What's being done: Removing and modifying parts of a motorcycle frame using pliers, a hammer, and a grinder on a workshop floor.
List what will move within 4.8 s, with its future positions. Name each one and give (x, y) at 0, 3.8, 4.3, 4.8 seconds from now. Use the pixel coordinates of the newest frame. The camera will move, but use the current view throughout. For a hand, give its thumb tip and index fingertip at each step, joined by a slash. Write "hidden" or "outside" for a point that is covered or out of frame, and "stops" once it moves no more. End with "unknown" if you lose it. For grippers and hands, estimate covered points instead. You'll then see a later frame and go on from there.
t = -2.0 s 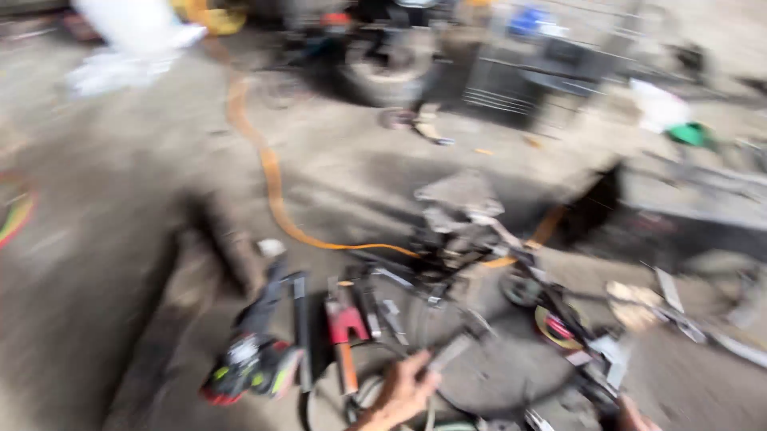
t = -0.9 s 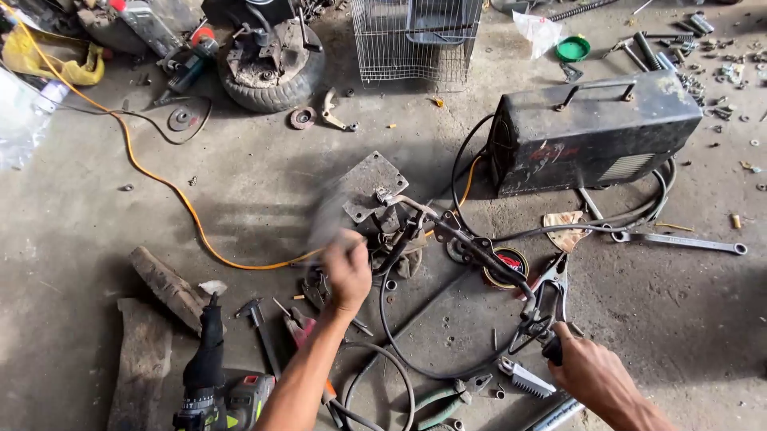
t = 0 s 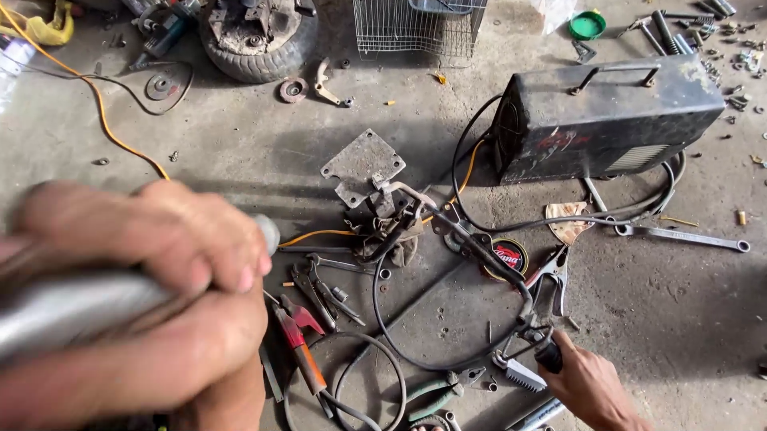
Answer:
claw hammer with steel handle: (108, 293) (352, 370) (355, 368) (345, 309)
motorcycle footrest bar with kickstand: (482, 251) hidden hidden (477, 276)
left hand: (85, 352)/(183, 284) (366, 388)/(367, 397) (371, 389)/(374, 393) (357, 340)/(361, 338)

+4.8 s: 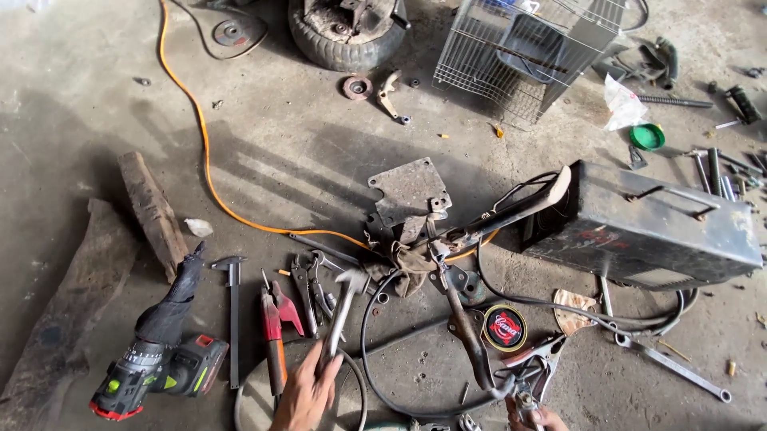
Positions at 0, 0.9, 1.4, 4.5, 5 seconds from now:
claw hammer with steel handle: (338, 321) (382, 151) (402, 176) hidden hidden
motorcycle footrest bar with kickstand: (465, 329) (465, 328) (468, 326) hidden (510, 335)
left hand: (341, 358)/(343, 356) (383, 217)/(370, 195) (388, 219)/(377, 184) unknown
right hand: (533, 413)/(504, 400) (546, 404)/(516, 404) (551, 406)/(525, 411) unknown

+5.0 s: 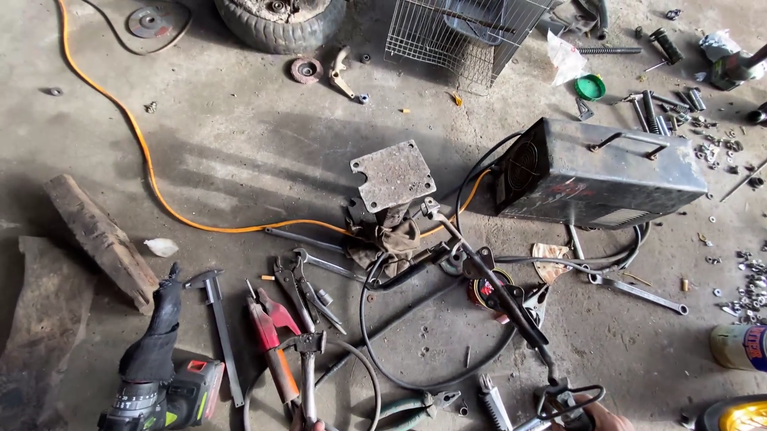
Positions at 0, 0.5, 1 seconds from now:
claw hammer with steel handle: hidden (326, 356) (447, 186)
motorcycle footrest bar with kickstand: (499, 291) (504, 262) (491, 263)
right hand: (550, 413)/(562, 392) (547, 383)/(559, 367) (546, 373)/(543, 362)

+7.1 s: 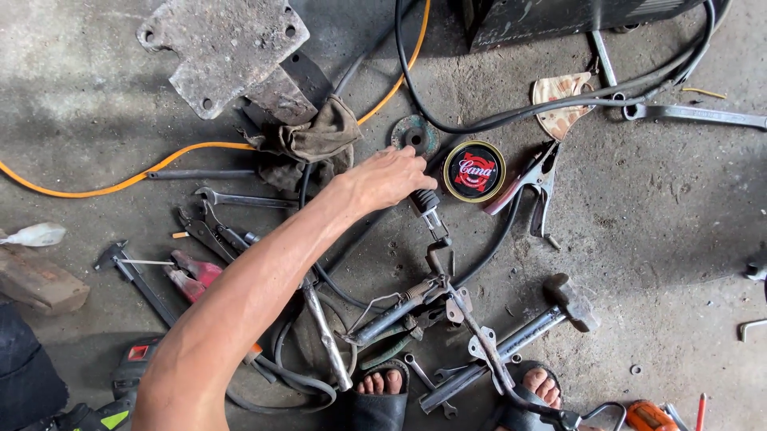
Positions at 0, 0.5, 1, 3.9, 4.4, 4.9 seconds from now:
claw hammer with steel handle: (324, 329) (324, 329) (329, 310) hidden (245, 290) (297, 233)
motorcycle footrest bar with kickstand: hidden hidden (524, 164) hidden (487, 167) (494, 132)
ribbed rubber and metal foot peg: (428, 208) (366, 215) (391, 236) stops
left hand: (402, 187)/(420, 192) (350, 221)/(361, 204) (353, 309)/(334, 313) unknown

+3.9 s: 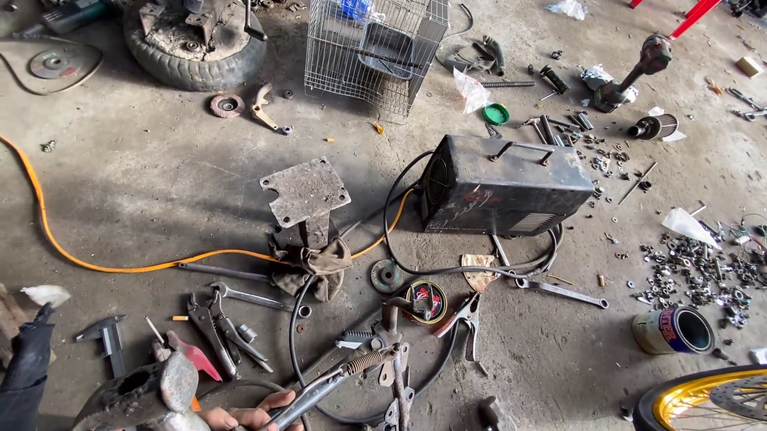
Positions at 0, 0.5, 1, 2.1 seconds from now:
claw hammer with steel handle: hidden (261, 341) (294, 320) (336, 219)
motorcycle footrest bar with kickstand: hidden (432, 306) (439, 272) (428, 278)

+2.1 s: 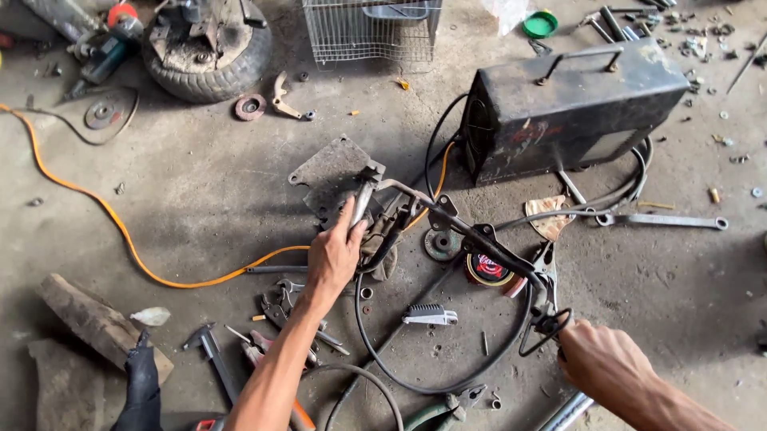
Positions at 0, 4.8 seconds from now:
claw hammer with steel handle: (362, 204) (339, 427)
left hand: (362, 225)/(348, 198) (412, 309)/(429, 293)

